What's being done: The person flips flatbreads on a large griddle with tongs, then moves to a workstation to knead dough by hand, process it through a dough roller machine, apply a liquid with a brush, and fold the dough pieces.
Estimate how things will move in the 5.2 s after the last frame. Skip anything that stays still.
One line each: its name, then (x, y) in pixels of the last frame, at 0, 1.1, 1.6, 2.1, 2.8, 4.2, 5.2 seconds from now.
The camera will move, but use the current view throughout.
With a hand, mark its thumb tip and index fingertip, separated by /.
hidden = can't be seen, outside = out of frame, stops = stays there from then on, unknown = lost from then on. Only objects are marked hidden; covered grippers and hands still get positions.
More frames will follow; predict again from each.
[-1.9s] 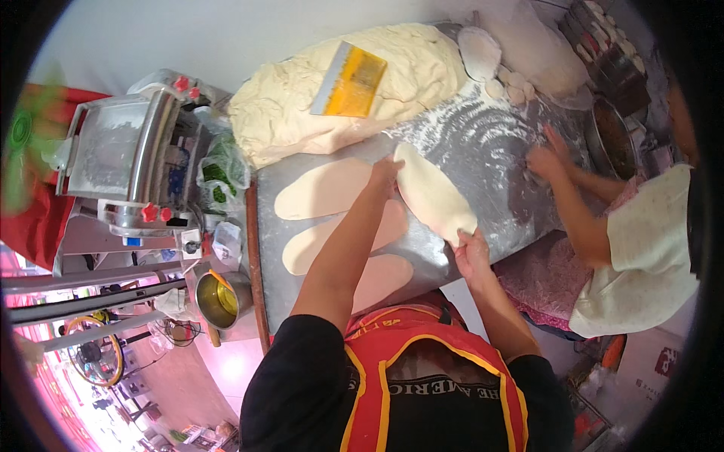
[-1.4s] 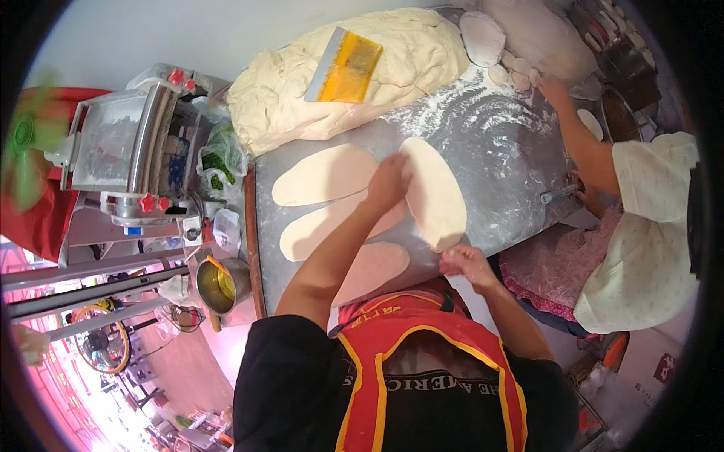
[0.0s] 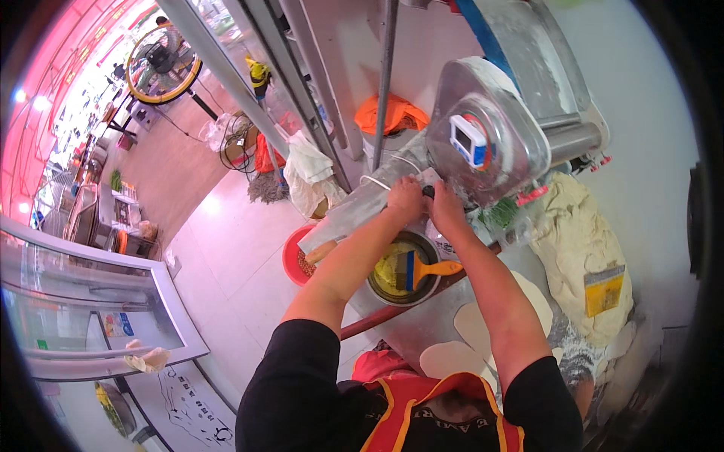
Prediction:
metal pot of oil: (403, 269) (403, 269) (398, 265) (413, 270) (485, 315) (418, 342) (396, 283)
orange and blue pastry brush: (421, 270) (421, 270) (407, 265) (443, 276) (523, 315) (478, 373) (492, 346)
left hand: (423, 202)/(413, 182) (428, 206)/(412, 177) (373, 267)/(362, 265) (381, 265)/(374, 265) (451, 297)/(443, 298) (364, 327)/(363, 332) (357, 265)/(354, 272)
right hand: (430, 198)/(438, 187) (453, 212)/(455, 200) (403, 269)/(411, 260) (447, 284)/(449, 273) (532, 322)/(532, 312) (487, 379)/(486, 374) (508, 366)/(505, 360)

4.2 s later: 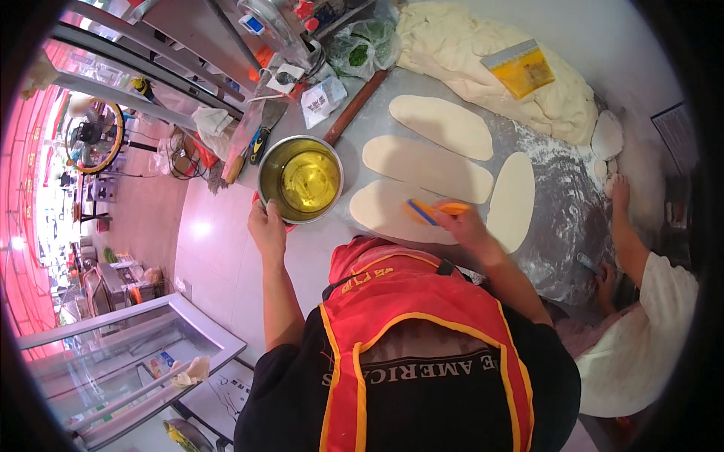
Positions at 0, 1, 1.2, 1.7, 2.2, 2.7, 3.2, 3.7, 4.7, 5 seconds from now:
flat oval dough sheet: (405, 212) (405, 212) (405, 212) (405, 212) (399, 207) (389, 207) (391, 207) (410, 216) stops
flat oval dough sheet: (428, 168) (428, 168) (428, 168) (428, 168) (428, 168) (428, 168) (428, 168) (436, 166) (409, 163) (411, 162)
metal pot of oil: (301, 179) (277, 150) (270, 148) (275, 143) stops
orange and blue pastry brush: (432, 211) (397, 158) (286, 144) stops
left hand: (273, 200)/(277, 207) (258, 162)/(262, 170) (255, 160)/(258, 170) (259, 157)/(261, 163) (253, 161)/(257, 170) (251, 183)/(256, 189) (260, 174)/(265, 180) (342, 184)/(338, 180) (361, 191)/(353, 175) (361, 190)/(353, 175)
right hand: (443, 211)/(440, 207) (415, 163)/(412, 161) (294, 137)/(292, 140) (451, 212)/(459, 204) (439, 207)/(444, 208) (408, 212)/(411, 209) (416, 213)/(416, 210) (494, 180)/(501, 173) (418, 147)/(418, 151) (401, 152)/(403, 154)

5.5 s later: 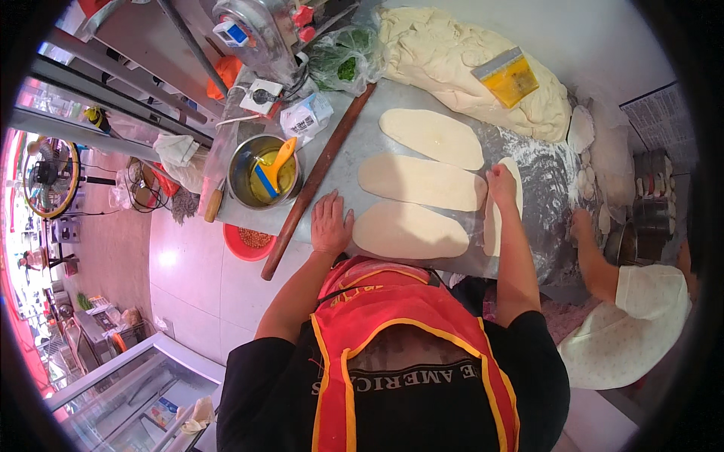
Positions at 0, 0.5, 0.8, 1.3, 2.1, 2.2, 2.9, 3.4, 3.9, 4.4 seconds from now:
flat oval dough sheet: (503, 207) (503, 207) (503, 207) (503, 207) (500, 209) (501, 212) (500, 186) (511, 186) (508, 208) (514, 207)
flat oval dough sheet: (431, 138) (420, 132) (424, 133) (415, 125) (436, 134) stops
left hand: (352, 213)/(343, 198) (351, 216)/(341, 201) (351, 217)/(342, 202) (351, 217)/(343, 202) (344, 216)/(338, 200) (343, 215)/(337, 200) (340, 215)/(336, 199) (342, 216)/(337, 201) (343, 210)/(336, 195) (354, 164)/(349, 162)
right hand: (488, 172)/(493, 169) (446, 141)/(447, 139) (451, 136)/(451, 135) (391, 121)/(391, 120) (511, 247)/(517, 247) (501, 254)/(505, 256) (511, 176)/(512, 174) (526, 212)/(527, 209) (506, 249)/(511, 244) (479, 178)/(481, 174)

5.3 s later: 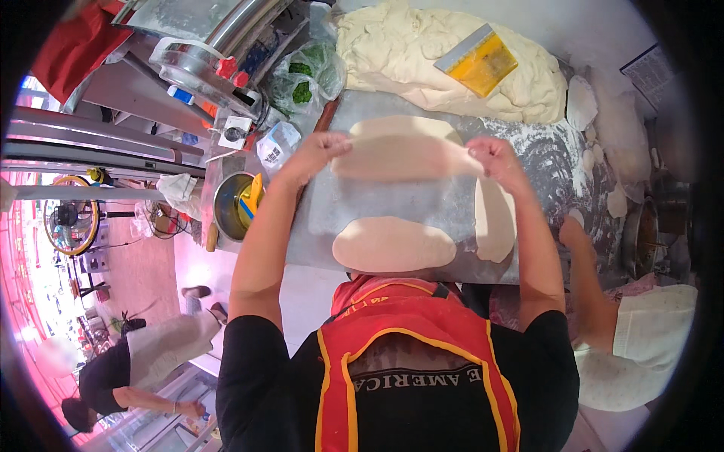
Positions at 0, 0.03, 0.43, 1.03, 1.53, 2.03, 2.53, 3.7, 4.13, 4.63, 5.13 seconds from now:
flat oval dough sheet: (394, 245) (394, 245) (394, 245) (394, 245) (394, 245) (394, 245) (394, 245) (393, 199) (406, 121) (408, 143) (398, 184)
flat oval dough sheet: (405, 156) (405, 144) (405, 143) (408, 146) (398, 183) (393, 195) stops
left hand: (351, 146)/(353, 151) (350, 137)/(353, 141) (360, 144)/(360, 141) (361, 151)/(362, 144) (343, 148)/(347, 154) (337, 174)/(338, 183) (339, 211)/(335, 210) (347, 193)/(347, 188) (346, 116)/(348, 111) (362, 134)/(363, 130) (351, 189)/(355, 183)
right hand: (472, 156)/(468, 155) (476, 151)/(471, 150) (456, 158)/(450, 155) (462, 165)/(458, 163) (470, 160)/(465, 161) (461, 192)/(458, 195) (458, 225)/(460, 221) (448, 205)/(444, 203) (484, 133)/(478, 129) (460, 150)/(455, 145) (453, 204)/(447, 197)

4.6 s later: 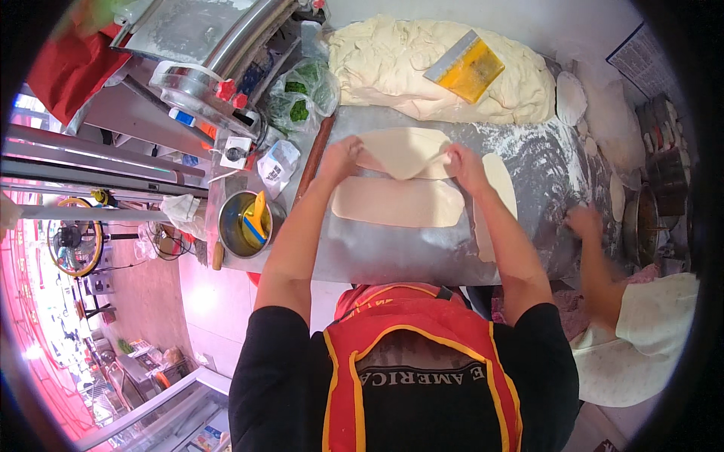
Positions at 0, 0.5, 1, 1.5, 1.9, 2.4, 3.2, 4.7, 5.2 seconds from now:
flat oval dough sheet: (404, 153) (397, 194) (392, 201) (383, 244) (387, 245) (394, 248) (386, 251) stops
left hand: (359, 147)/(360, 143) (352, 201)/(355, 195) (332, 178)/(335, 179) (334, 225)/(337, 227) (339, 235)/(342, 241) (340, 234)/(341, 238) (335, 230)/(325, 219) (348, 226)/(336, 216) (346, 228)/(335, 219)
right hand: (455, 156)/(450, 151) (452, 208)/(445, 202) (471, 189)/(465, 188) (447, 237)/(443, 237) (446, 240)/(440, 241) (457, 243)/(453, 245) (360, 174)/(352, 168) (296, 161)/(295, 161) (295, 164)/(297, 164)

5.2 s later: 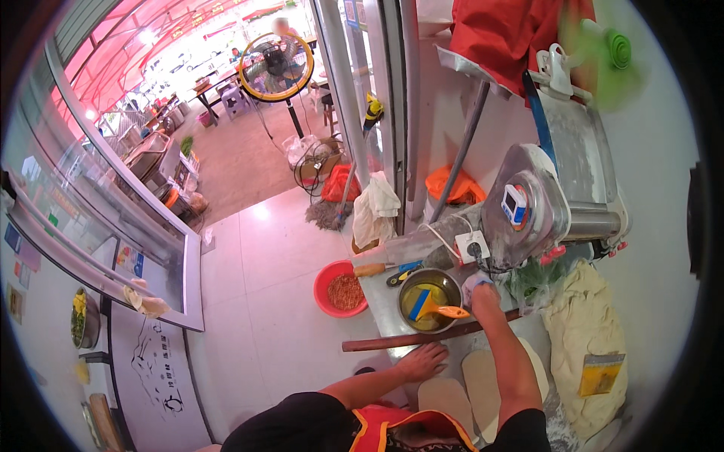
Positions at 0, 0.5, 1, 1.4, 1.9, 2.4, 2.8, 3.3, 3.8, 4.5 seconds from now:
right hand: (477, 297)/(476, 297) (466, 302)/(465, 298) (469, 295)/(468, 292) (487, 307)/(485, 304) (532, 410)/(535, 406) (535, 400)/(536, 396) (511, 421)/(513, 417) (492, 406)/(495, 402) (464, 439)/(467, 434) (463, 442)/(466, 438)

